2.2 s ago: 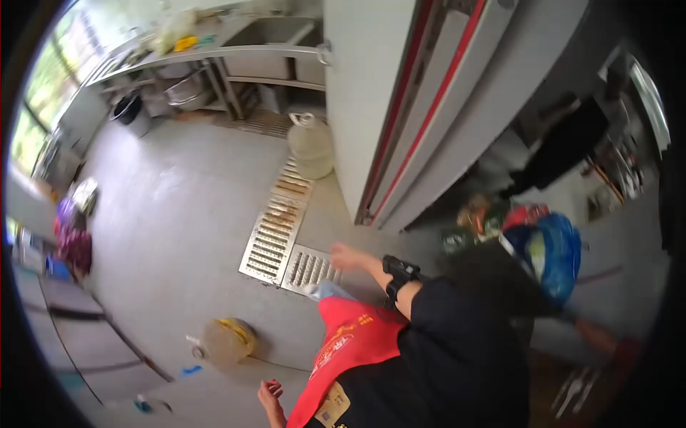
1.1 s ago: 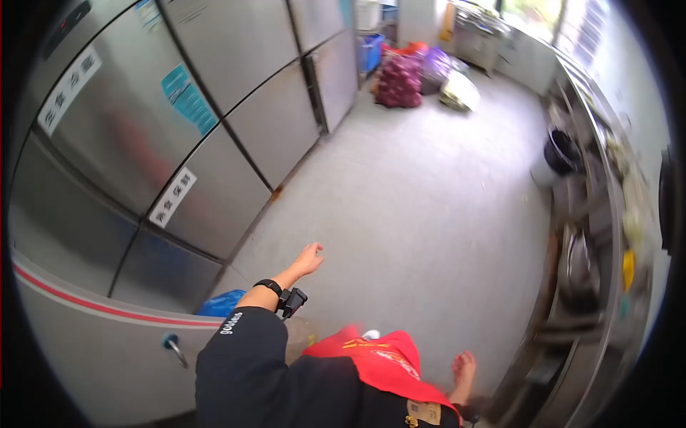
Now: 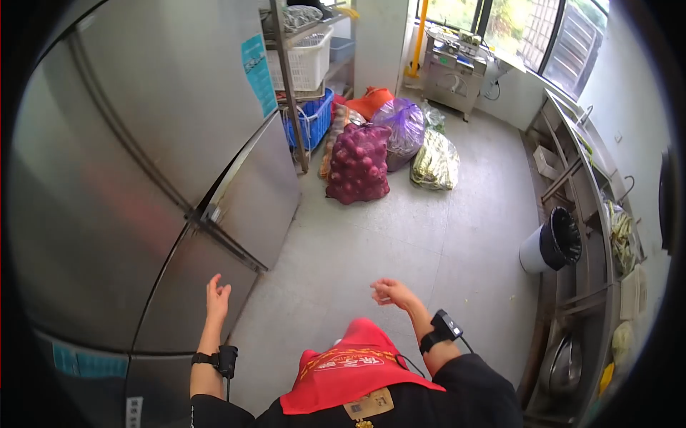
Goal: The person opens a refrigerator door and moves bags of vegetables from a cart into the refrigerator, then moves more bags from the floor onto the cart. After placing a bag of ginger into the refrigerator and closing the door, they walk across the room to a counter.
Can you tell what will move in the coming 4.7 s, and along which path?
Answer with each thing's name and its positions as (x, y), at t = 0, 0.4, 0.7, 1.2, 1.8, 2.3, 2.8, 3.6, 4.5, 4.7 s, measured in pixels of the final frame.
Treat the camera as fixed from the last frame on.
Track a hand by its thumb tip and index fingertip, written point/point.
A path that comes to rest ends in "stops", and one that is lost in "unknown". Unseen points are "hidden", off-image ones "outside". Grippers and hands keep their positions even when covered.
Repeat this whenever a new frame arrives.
lower stainless steel refrigerator door: (258, 195) (255, 192) (256, 195) (271, 220) (292, 184) (300, 191) (303, 189) (298, 181) (287, 171) (291, 168)
left hand: (229, 289)/(220, 278) (210, 209)/(200, 214) (217, 209)/(206, 209) (248, 225)/(240, 231) (370, 280)/(364, 288) (421, 257)/(407, 271) (431, 245)/(412, 260) (418, 240)/(396, 251) unknown
right hand: (375, 288)/(371, 288) (301, 186)/(298, 190) (250, 153)/(247, 155) (236, 184)/(234, 185) (268, 173)/(268, 174) (283, 165)/(284, 166) (283, 162)/(284, 162) (292, 158)/(291, 158) (325, 157)/(317, 153) (333, 155)/(324, 152)

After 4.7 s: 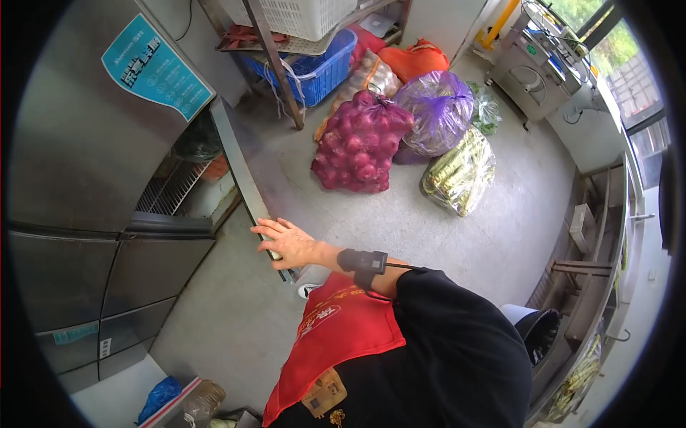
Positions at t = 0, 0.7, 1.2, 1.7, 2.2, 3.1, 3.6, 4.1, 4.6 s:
lower stainless steel refrigerator door: (251, 187) (230, 213) (193, 246) (173, 262) (145, 264) (161, 264) (160, 258) (159, 250) (168, 252)
right hand: (276, 262)/(264, 250) (242, 275)/(231, 265) (200, 278)/(191, 273) (152, 269)/(144, 261) (119, 278)/(110, 272) (156, 293)/(154, 292) (166, 288)/(163, 287) stops

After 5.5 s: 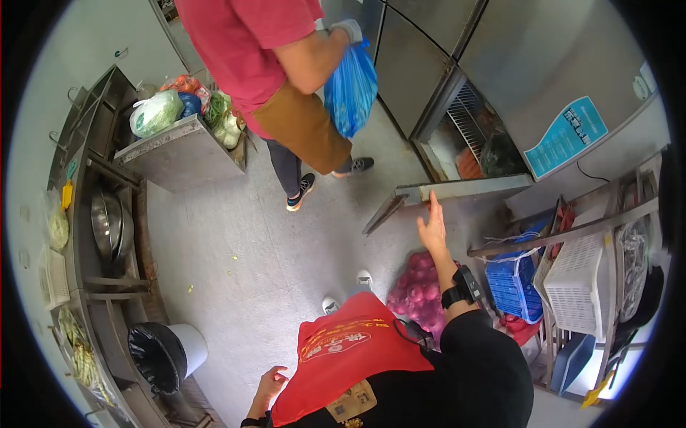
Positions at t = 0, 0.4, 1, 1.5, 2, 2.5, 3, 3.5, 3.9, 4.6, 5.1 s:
lower stainless steel refrigerator door: (445, 201) (448, 188) (445, 165) (435, 157) (458, 139) (458, 139) (475, 162) (434, 232) stops
left hand: (284, 379)/(286, 370) (292, 362)/(295, 354) (307, 354)/(304, 346) (317, 354)/(314, 347) (315, 357)/(310, 349) unknown
right hand: (422, 218)/(435, 193) (431, 255)/(430, 252) (439, 171)/(447, 143) (444, 151)/(449, 129) (428, 116)/(422, 98) (418, 101)/(420, 91) (443, 154)/(443, 147) (458, 179)/(462, 161) (453, 147)/(455, 137) (481, 165)/(489, 172) (484, 157)/(480, 154)

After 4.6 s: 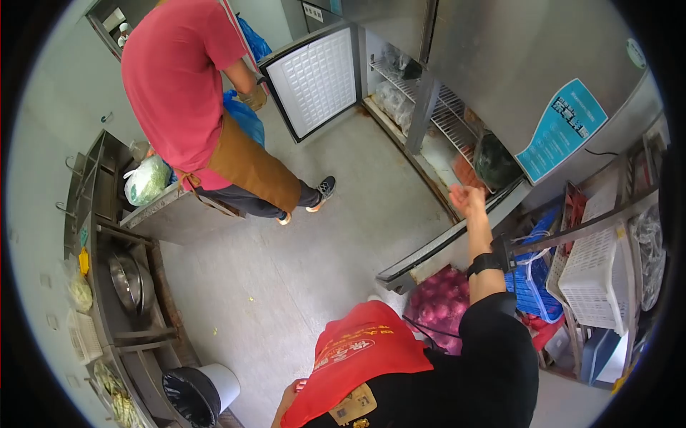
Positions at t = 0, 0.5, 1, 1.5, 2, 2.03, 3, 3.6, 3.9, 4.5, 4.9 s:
dark blue plastic bag of produce: (175, 168) (175, 168) (175, 168) (175, 168) (175, 168) (175, 168) (175, 168) (154, 195) (155, 196) (144, 189) (137, 191)
right hand: (464, 188)/(476, 191) (468, 176)/(463, 173) (401, 233)/(395, 223) (347, 234)/(342, 227) (217, 223)/(217, 220) (210, 223)/(210, 220) (138, 186)/(136, 176) (133, 189)/(134, 176) (134, 189)/(136, 177) stops

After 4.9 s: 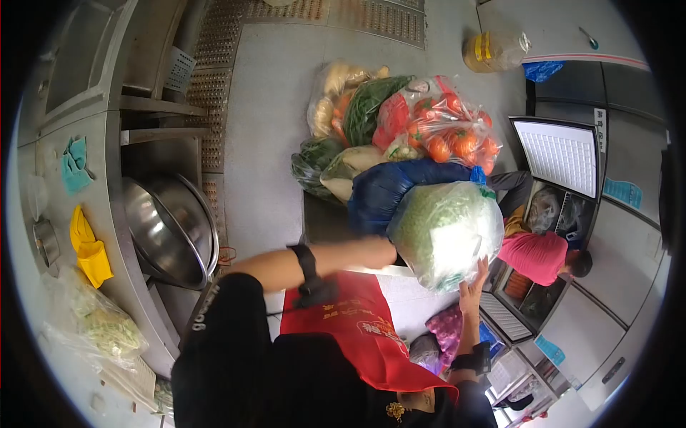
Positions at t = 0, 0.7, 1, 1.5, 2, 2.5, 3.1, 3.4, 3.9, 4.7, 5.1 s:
white plastic bag of green vegetables: (447, 234) (447, 234) (448, 234) (449, 237) (450, 236) (451, 230) (448, 213) stops
dark blue plastic bag of produce: (388, 190) (403, 185) (403, 187) (401, 192) (400, 196) (395, 182) stops
left hand: (382, 263)/(380, 263) (380, 200)/(387, 162) (375, 209)/(385, 170) (378, 196)/(383, 170) (374, 204)/(381, 170) (322, 265)/(328, 231) (326, 278)/(329, 250) (337, 298)/(343, 262) (330, 296)/(328, 253) (323, 286)/(326, 245) (332, 275)/(331, 241)
right hand: (462, 279)/(480, 259) (461, 278)/(480, 258) (461, 277)/(480, 257) (459, 273)/(478, 255) (460, 276)/(479, 258) (463, 280)/(478, 259) (451, 299)/(471, 289) (449, 305)/(461, 295) (554, 338)/(559, 340) (537, 376)/(541, 372) (534, 380)/(538, 376)

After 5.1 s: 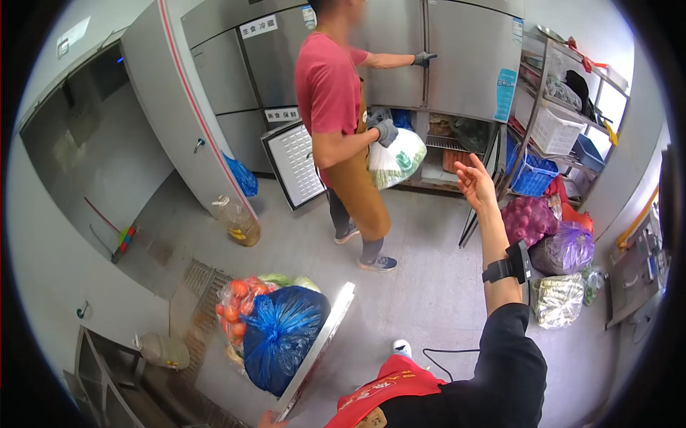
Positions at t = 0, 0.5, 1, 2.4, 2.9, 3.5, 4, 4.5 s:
left hand: (287, 418)/(268, 407) (317, 377)/(291, 370) (328, 376)/(302, 369) (326, 379)/(297, 373) (327, 376)/(301, 368) (300, 403)/(280, 395) stops
right hand: (470, 168)/(473, 156) (491, 184)/(490, 182) (498, 210)/(496, 209) (483, 200)/(481, 200) (417, 223)/(415, 223) (319, 308)/(313, 305) (385, 214)/(393, 209) (356, 269)/(353, 267)

